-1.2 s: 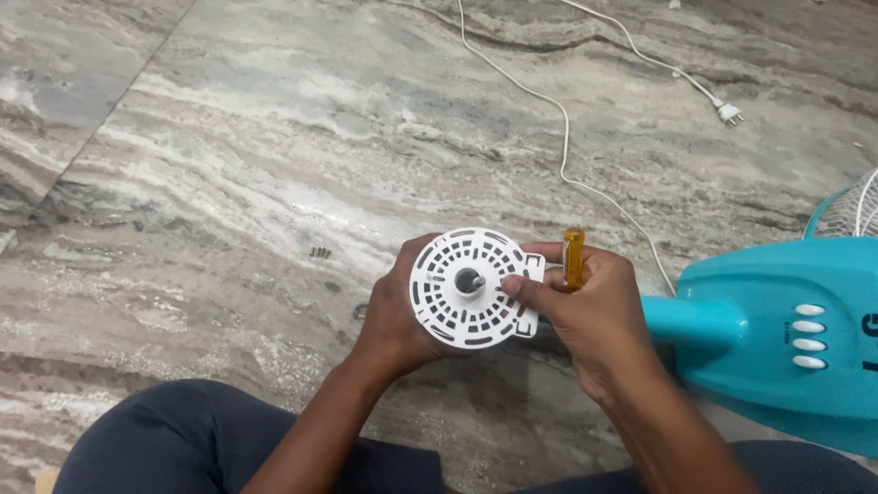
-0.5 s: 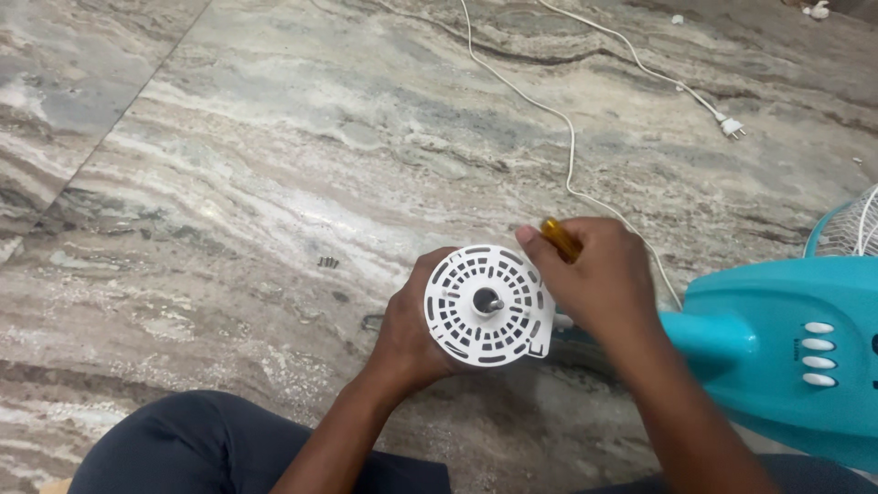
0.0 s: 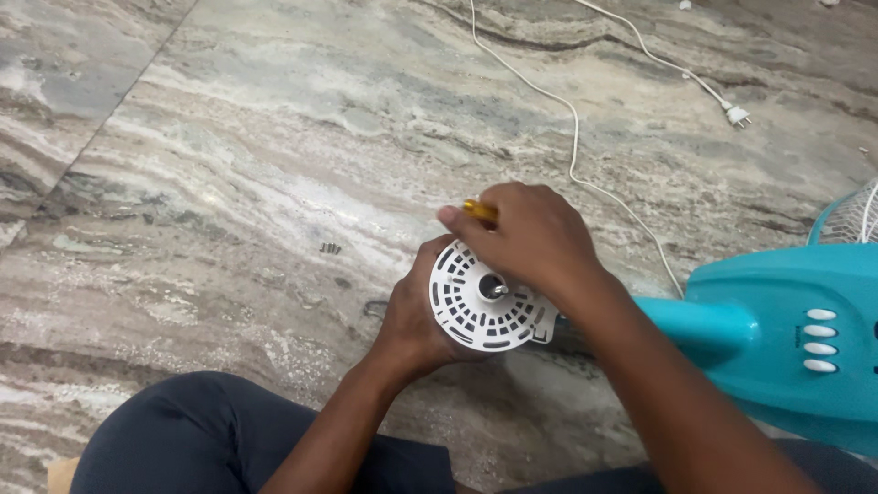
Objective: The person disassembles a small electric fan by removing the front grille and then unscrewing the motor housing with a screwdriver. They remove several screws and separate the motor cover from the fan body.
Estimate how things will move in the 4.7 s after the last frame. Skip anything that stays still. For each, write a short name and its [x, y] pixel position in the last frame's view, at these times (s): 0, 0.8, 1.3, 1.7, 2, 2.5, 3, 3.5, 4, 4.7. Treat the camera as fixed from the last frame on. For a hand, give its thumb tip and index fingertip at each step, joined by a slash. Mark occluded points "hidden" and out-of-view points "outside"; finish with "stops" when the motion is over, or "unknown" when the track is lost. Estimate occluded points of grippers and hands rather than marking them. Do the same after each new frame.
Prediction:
amber-handled screwdriver: [483, 213] [454, 217] [450, 222] [455, 207] [591, 242] [600, 272] [602, 268] [602, 272] stops
right hand: [442, 215]/[493, 248] [425, 227]/[477, 245] [439, 231]/[481, 246] [432, 217]/[469, 229] [543, 232]/[573, 258] [559, 277]/[550, 282] [544, 282]/[543, 266] stops

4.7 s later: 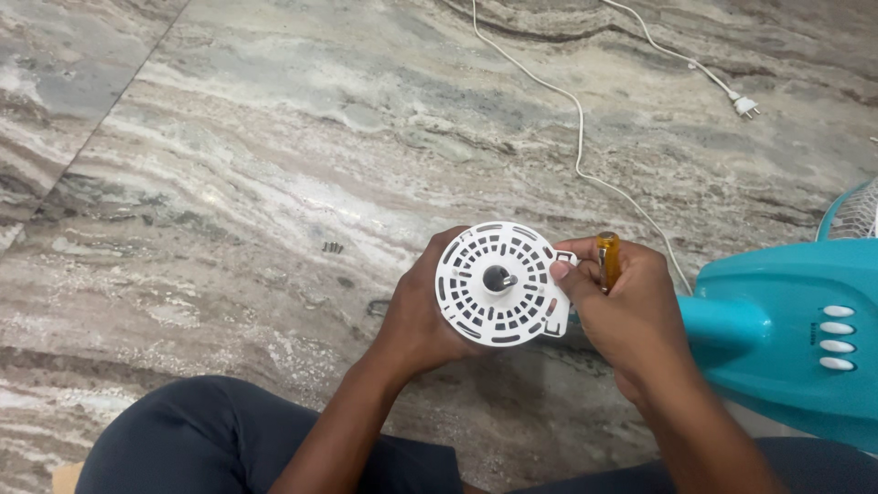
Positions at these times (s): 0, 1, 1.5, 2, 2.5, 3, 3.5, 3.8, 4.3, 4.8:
white round slotted motor cover: [501, 284] [501, 285] [496, 286] [497, 285] [496, 279] [496, 269] [498, 262] [500, 265] [500, 268] [498, 249]
amber-handled screwdriver: [608, 262] [605, 263] [598, 261] [580, 272] [577, 277] [581, 269] [588, 259] [580, 258] [583, 280] [575, 277]
left hand: [512, 336]/[472, 227] [433, 245]/[450, 276] [440, 250]/[463, 285] [439, 255]/[444, 292] [439, 257]/[446, 290] [429, 261]/[444, 263] [436, 288]/[436, 252] [497, 335]/[449, 222] [499, 304]/[454, 219] [510, 318]/[462, 231]
right hand: [553, 267]/[548, 254] [553, 266]/[551, 256] [549, 271]/[546, 260] [540, 264]/[542, 264] [518, 272]/[538, 264] [535, 256]/[532, 266] [543, 248]/[542, 260] [536, 250]/[536, 254] [538, 262]/[533, 262] [542, 273]/[536, 256]

